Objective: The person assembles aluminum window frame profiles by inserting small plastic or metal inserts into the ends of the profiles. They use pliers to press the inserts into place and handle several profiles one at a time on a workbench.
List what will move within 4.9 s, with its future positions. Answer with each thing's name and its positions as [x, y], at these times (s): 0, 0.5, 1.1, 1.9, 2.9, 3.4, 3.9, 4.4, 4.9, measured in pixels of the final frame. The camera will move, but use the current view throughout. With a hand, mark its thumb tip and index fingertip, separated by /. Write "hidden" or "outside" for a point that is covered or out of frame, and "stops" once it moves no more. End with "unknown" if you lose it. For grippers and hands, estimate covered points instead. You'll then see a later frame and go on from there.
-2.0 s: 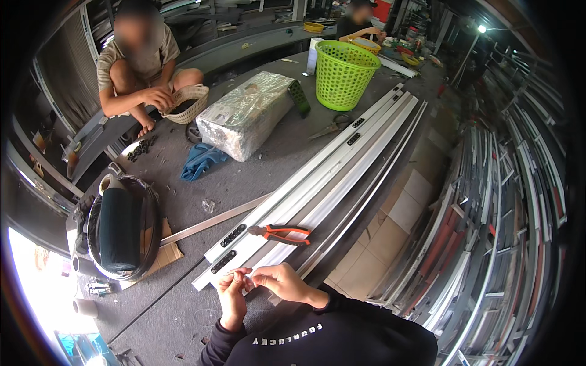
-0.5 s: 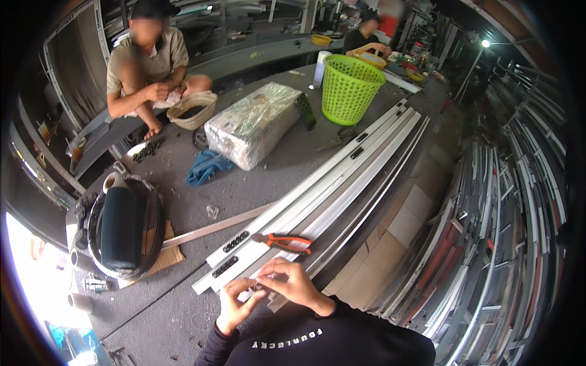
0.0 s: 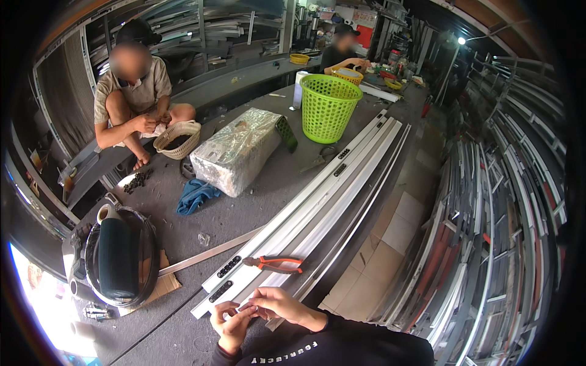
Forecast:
small metal clip: hidden hidden [253, 308] hidden [242, 303] hidden hidden hidden hidden
left hand: [251, 313]/[252, 308] [252, 309]/[253, 309] [247, 306]/[258, 307] [246, 306]/[245, 305] [235, 301]/[236, 302] [248, 306]/[247, 298] [241, 302]/[241, 302] [226, 300]/[224, 293] [250, 302]/[248, 298]

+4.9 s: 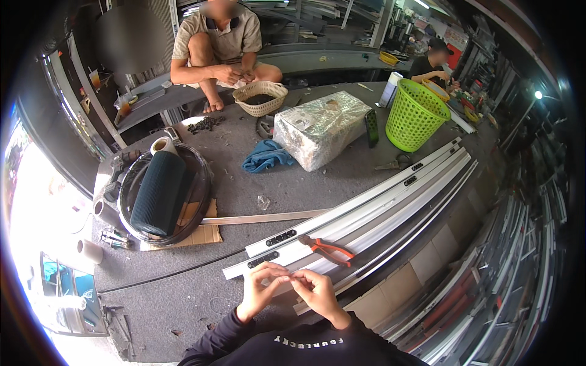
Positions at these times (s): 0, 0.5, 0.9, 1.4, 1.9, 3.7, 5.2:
thin gray cord: [290, 276] [285, 277] [291, 272] [284, 266] hidden hidden [286, 314]
left hand: [288, 279]/[288, 274] [282, 275]/[280, 272] [282, 272]/[281, 270] [266, 264]/[268, 256] unknown
right hand: [292, 282]/[290, 278] [290, 280]/[288, 277] [294, 276]/[294, 274] [297, 271]/[299, 261] [309, 266]/[314, 248] [344, 280]/[349, 270] [383, 224]/[378, 222]

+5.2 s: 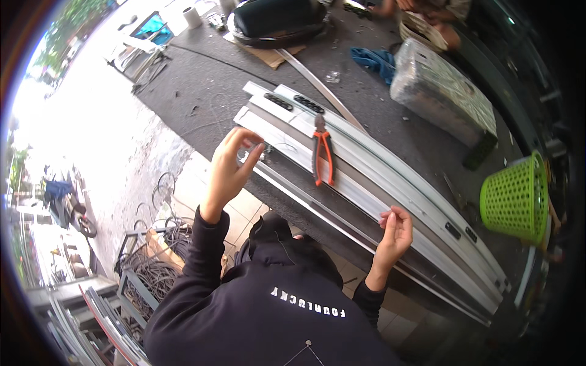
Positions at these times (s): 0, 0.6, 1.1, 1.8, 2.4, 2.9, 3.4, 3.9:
orange-handled pliers: [322, 149] [322, 149] [322, 149] [322, 149] [328, 148] [345, 151] [350, 153] [351, 150]
thin gray cord: [218, 114] [214, 110] [188, 105] [176, 83] [207, 102] [197, 91] stops
left hand: [261, 148]/[258, 139] [238, 159]/[234, 152] [168, 100]/[162, 100] [100, 59]/[99, 68] [147, 68]/[148, 68] [196, 83]/[195, 74] [330, 208]/[327, 204] [326, 201]/[318, 199]
right hand: [390, 213]/[390, 205] [287, 173]/[287, 164] [255, 149]/[257, 147] [272, 124]/[275, 125] [316, 158]/[346, 150] [345, 163]/[345, 166] [365, 155]/[339, 151] [342, 157]/[335, 149]

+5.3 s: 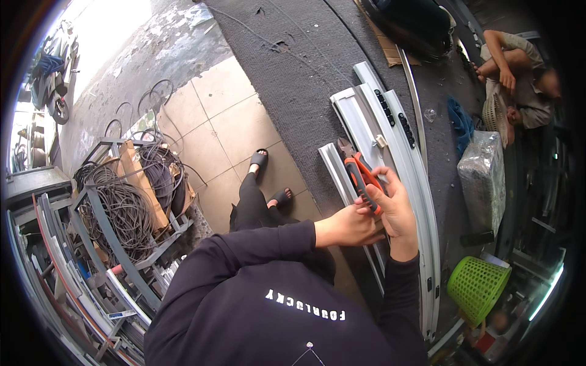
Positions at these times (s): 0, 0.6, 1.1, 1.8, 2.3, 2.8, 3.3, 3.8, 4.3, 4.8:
orange-handled pliers: [361, 174] [351, 165] [370, 161] [356, 168] [435, 185] [421, 193] stops
small white plastic end cap: [381, 141] [381, 141] [381, 141] [381, 141] [381, 141] [369, 139] [354, 138] hidden hidden hidden
thin gray cord: [298, 27] [298, 27] [298, 27] [298, 27] [298, 27] [317, 22] [312, 22] [283, 32] [280, 36] [279, 39]
small metal clip: hidden hidden hidden hidden hidden hidden [358, 151] [339, 156] [329, 159] [322, 158]
left hand: [378, 236]/[372, 222] [380, 261]/[401, 234] [375, 249]/[400, 221] [367, 261]/[385, 229] [374, 255]/[381, 238] [373, 147]/[386, 139] [347, 145]/[358, 130] [333, 155]/[329, 155] [317, 149]/[328, 149] [311, 154]/[321, 150]
right hand: [365, 186]/[369, 169] [362, 190]/[362, 157] [364, 186]/[371, 153] [360, 187]/[359, 150] [425, 199]/[441, 179] [397, 189]/[412, 184] [360, 156]/[364, 148] [338, 166]/[351, 157] [323, 159]/[334, 155] [320, 166]/[325, 162]

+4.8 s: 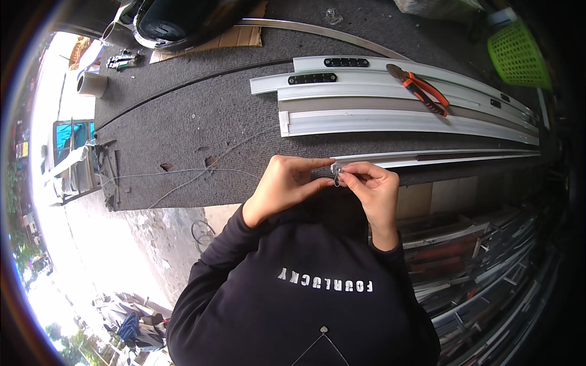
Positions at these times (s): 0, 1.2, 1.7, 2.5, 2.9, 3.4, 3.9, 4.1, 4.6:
narrow white aluminum channel profile: [442, 157] [439, 157] [438, 156] [438, 157] [439, 156] [443, 156] [468, 153] [473, 151] [479, 150]
small white plastic end cap: hidden hidden hidden [306, 161] [311, 162] [328, 167] [344, 157] [349, 152] [331, 147]
small metal clip: [336, 170] [337, 164] [370, 164] [376, 161] [376, 161] [379, 163] [408, 155] [415, 151] hidden
left hand: [328, 180]/[328, 166] [325, 167]/[320, 165] [311, 166]/[315, 147] [306, 167]/[306, 157] [310, 170]/[315, 149] [327, 179]/[329, 154] [357, 179]/[349, 137] [362, 173]/[356, 126] [344, 160]/[338, 123]
right hand: [343, 176]/[341, 168] [353, 169]/[351, 160] [370, 172]/[374, 163] [371, 171]/[374, 150] [370, 171]/[374, 149] [373, 169]/[377, 151] [392, 161]/[406, 141] [397, 158]/[411, 139] [383, 152]/[397, 134]

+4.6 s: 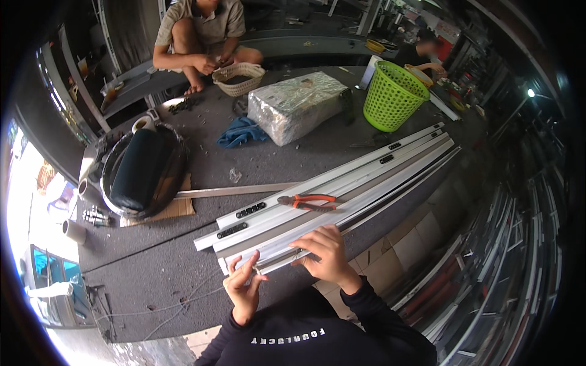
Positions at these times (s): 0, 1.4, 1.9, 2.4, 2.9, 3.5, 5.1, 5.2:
orange-handled pliers: [308, 201] [308, 201] [308, 201] [308, 201] [308, 201] [308, 201] outside outside
narrow white aluminum channel profile: [371, 213] [386, 212] [384, 218] [387, 222] [385, 218] [385, 212] [417, 305] [417, 304]
small white plastic end cap: [257, 271] [256, 286] [253, 287] [262, 297] [268, 283] [259, 283] [361, 365] [360, 365]
thin gray cord: [179, 304] [159, 302] [167, 304] [173, 303] [172, 306] [163, 305] hidden hidden
left hand: [271, 276]/[256, 254] [255, 286]/[260, 279] [258, 291]/[264, 277] [261, 299]/[270, 284] [255, 283]/[280, 270] [284, 267]/[295, 264] [408, 338]/[392, 349] [410, 338]/[393, 350]
right hand: [292, 260]/[294, 245] [297, 275]/[291, 262] [288, 280]/[291, 265] [291, 287]/[300, 272] [295, 277]/[306, 259] [316, 234]/[316, 217] outside outside

